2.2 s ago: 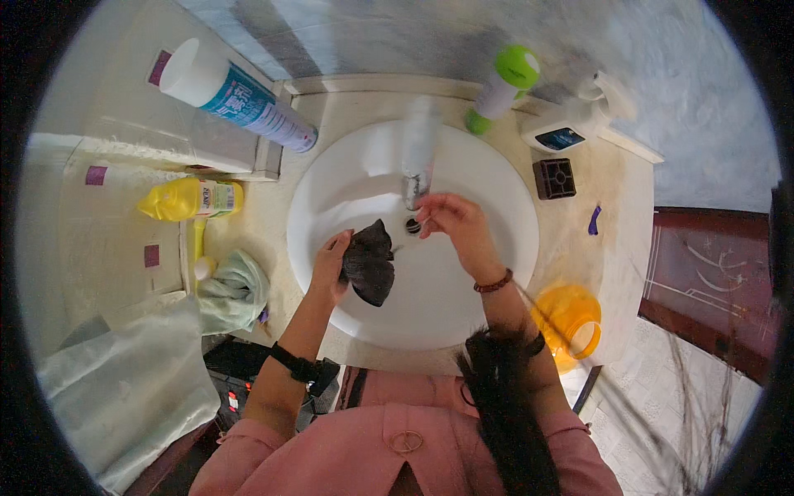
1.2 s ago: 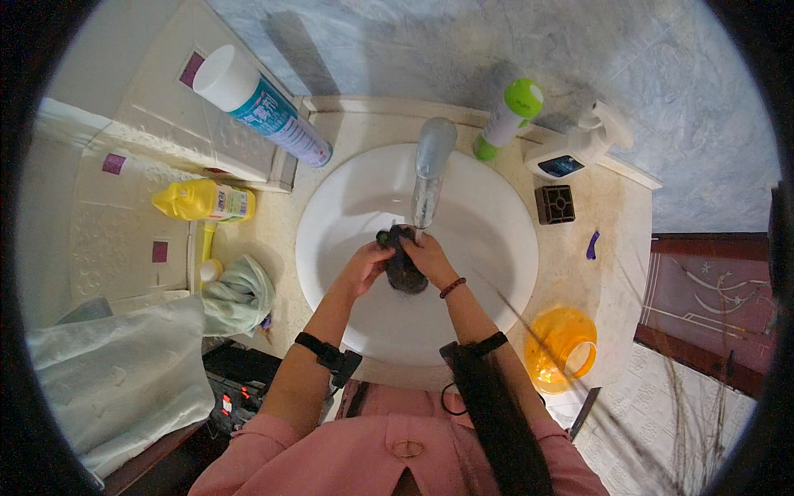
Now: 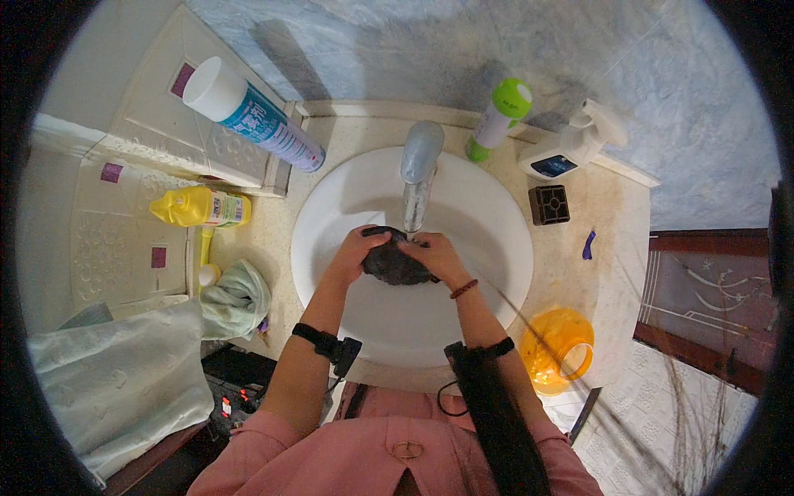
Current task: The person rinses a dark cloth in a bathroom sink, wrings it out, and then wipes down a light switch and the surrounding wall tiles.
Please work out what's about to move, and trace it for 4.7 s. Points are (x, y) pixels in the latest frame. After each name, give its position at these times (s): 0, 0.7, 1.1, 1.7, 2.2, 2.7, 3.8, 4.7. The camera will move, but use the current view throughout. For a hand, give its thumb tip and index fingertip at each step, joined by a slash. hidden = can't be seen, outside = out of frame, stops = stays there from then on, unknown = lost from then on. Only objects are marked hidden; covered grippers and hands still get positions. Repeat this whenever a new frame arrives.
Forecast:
green and dark grey cloth: (396, 259) (449, 258) (435, 254) (399, 236) (405, 258) (386, 250) (395, 253) (395, 252)
left hand: (385, 235)/(386, 232) (425, 238)/(415, 230) (408, 225)/(410, 226) (401, 250)/(401, 237) (391, 242)/(412, 241) (381, 236)/(395, 235) (369, 241)/(375, 238) (382, 232)/(401, 235)
right hand: (398, 249)/(407, 243) (493, 236)/(486, 237) (483, 239)/(478, 242) (409, 235)/(402, 229) (374, 274)/(389, 261) (393, 270)/(399, 257) (426, 237)/(421, 237) (409, 262)/(415, 252)

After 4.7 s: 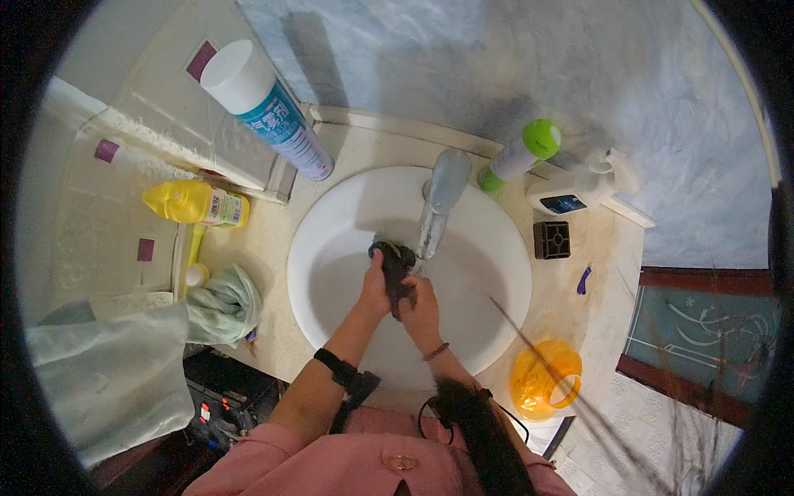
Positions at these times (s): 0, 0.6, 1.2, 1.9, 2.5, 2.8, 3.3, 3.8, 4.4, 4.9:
green and dark grey cloth: (396, 273) (400, 255) (402, 272) (401, 272) (386, 265) (400, 279) (402, 281) (397, 286) (383, 284) (440, 286)
left hand: (385, 251)/(403, 256) (410, 274)/(402, 273) (393, 253)/(410, 259) (392, 254)/(396, 249) (365, 257)/(354, 235) (375, 262)/(382, 258) (398, 256)/(409, 260) (399, 267)/(400, 252) (358, 269)/(351, 253) (416, 266)/(408, 250)
right hand: (410, 284)/(417, 275) (403, 281)/(406, 263) (395, 310)/(390, 297) (407, 276)/(414, 256) (416, 289)/(425, 271) (414, 288)/(408, 266) (399, 284)/(408, 271) (412, 331)/(407, 317) (403, 261)/(403, 253) (473, 275)/(479, 274)

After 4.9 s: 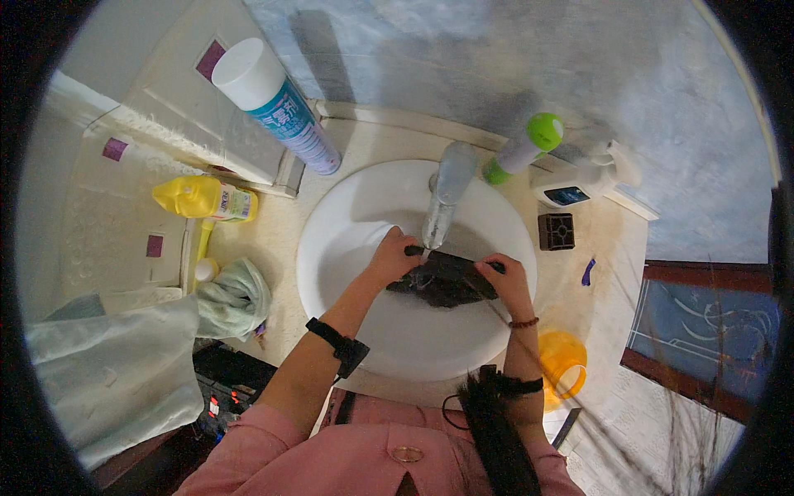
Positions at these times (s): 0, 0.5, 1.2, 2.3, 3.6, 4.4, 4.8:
green and dark grey cloth: (444, 278) (429, 278) (422, 262) (422, 299) (401, 286) (387, 268) (437, 259)
left hand: (420, 258)/(412, 244) (428, 257)/(422, 251) (403, 257)/(426, 261) (393, 277)/(427, 277) (389, 271)/(408, 273) (375, 262)/(372, 255) (408, 250)/(419, 259)
right hand: (477, 267)/(482, 266) (444, 267)/(443, 266) (405, 284)/(402, 271) (453, 259)/(428, 258) (424, 243)/(409, 245) (404, 255)/(402, 247) (443, 264)/(453, 250)

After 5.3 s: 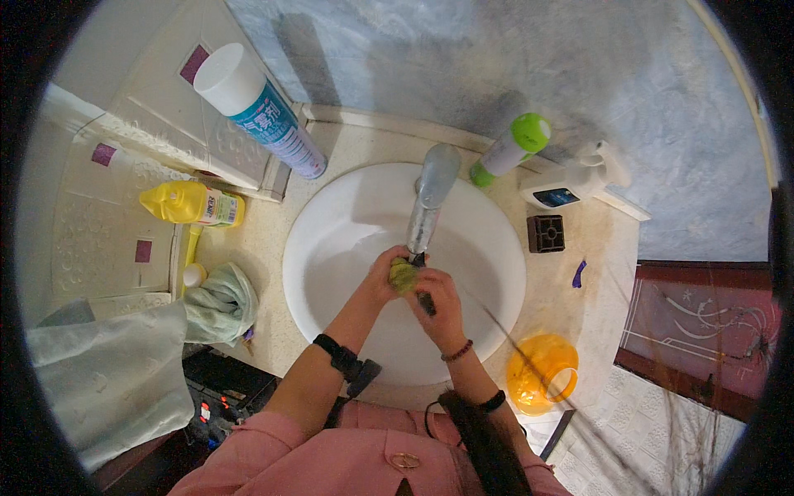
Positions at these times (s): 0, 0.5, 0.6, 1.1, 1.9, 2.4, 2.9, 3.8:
green and dark grey cloth: (406, 277) (401, 278) (399, 279) (391, 263) (410, 269) (406, 316) (354, 308) (330, 314)
left hand: (405, 250)/(420, 247) (400, 270)/(400, 266) (400, 272)/(400, 268) (373, 241)/(373, 231) (393, 256)/(402, 247) (410, 318)/(414, 309) (336, 287)/(324, 273) (289, 295)/(282, 281)
right hand: (412, 295)/(416, 289) (404, 245)/(396, 248) (396, 249)/(390, 252) (413, 258)/(406, 250) (432, 262)/(433, 267) (380, 297)/(372, 288) (407, 284)/(411, 273) (408, 262)/(402, 256)

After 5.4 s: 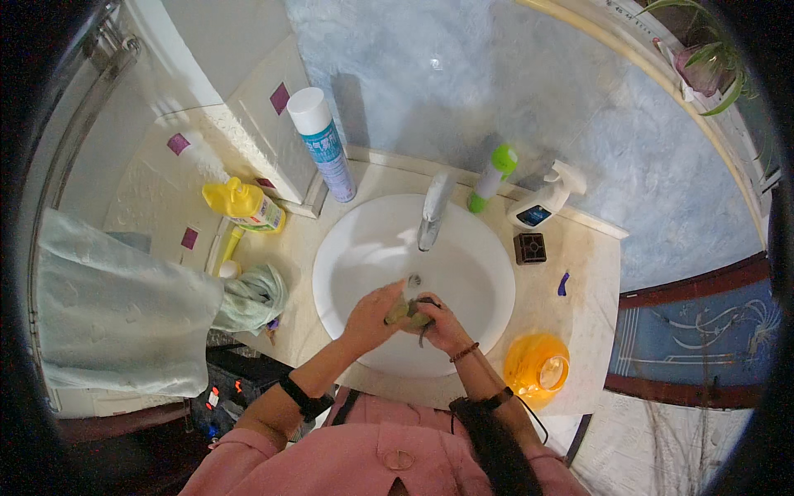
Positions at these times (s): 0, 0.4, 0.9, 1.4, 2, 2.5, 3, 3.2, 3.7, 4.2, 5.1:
green and dark grey cloth: (408, 311) (385, 293) (411, 300) (425, 322) (440, 317) (412, 298) (384, 335) (406, 311) (433, 320) (430, 326) (414, 322)
left hand: (407, 322)/(407, 286) (364, 262)/(397, 282) (380, 276)/(387, 271) (455, 354)/(451, 348) (456, 344)/(455, 341) (410, 278)/(399, 251) (390, 294)/(408, 317) (406, 291)/(412, 290) (456, 362)/(458, 355) (441, 358)/(439, 354) (389, 314)/(388, 303)
right hand: (418, 304)/(412, 300) (395, 324)/(395, 312) (415, 298)/(423, 290) (406, 307)/(415, 315) (409, 309)/(421, 309) (429, 302)/(421, 295) (394, 365)/(381, 355) (401, 331)/(404, 325) (418, 291)/(437, 307) (396, 312)/(410, 317) (452, 322)/(441, 297)

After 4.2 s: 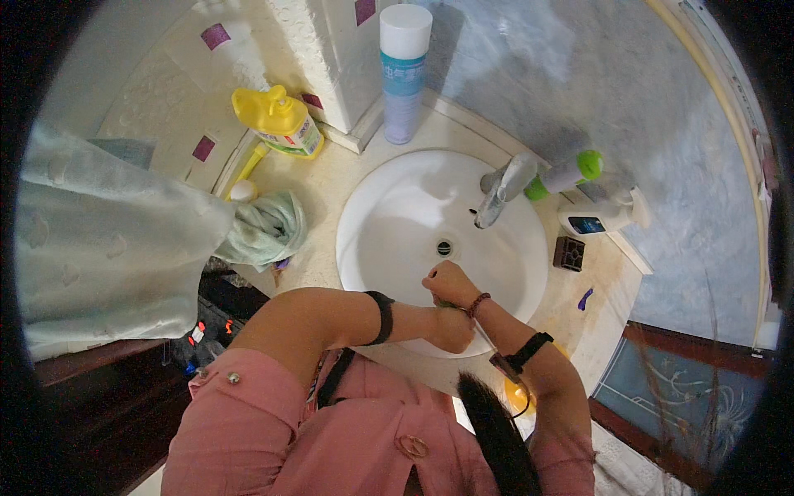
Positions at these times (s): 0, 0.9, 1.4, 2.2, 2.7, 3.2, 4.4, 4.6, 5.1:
green and dark grey cloth: (454, 306) (447, 303) (458, 320) (455, 314) (468, 314) (464, 334) (417, 324) (436, 329) hidden
left hand: (455, 341)/(454, 337) (423, 287)/(424, 273) (412, 294)/(431, 286) (446, 333)/(467, 304) (392, 270)/(395, 242) (404, 277)/(407, 262) (409, 303)/(434, 302) (411, 302)/(433, 300) (372, 287)/(380, 277)
right hand: (424, 283)/(437, 292) (488, 316)/(483, 285) (490, 339)/(503, 309) (461, 334)/(477, 310) (540, 321)/(528, 303) (450, 339)/(457, 308) unknown

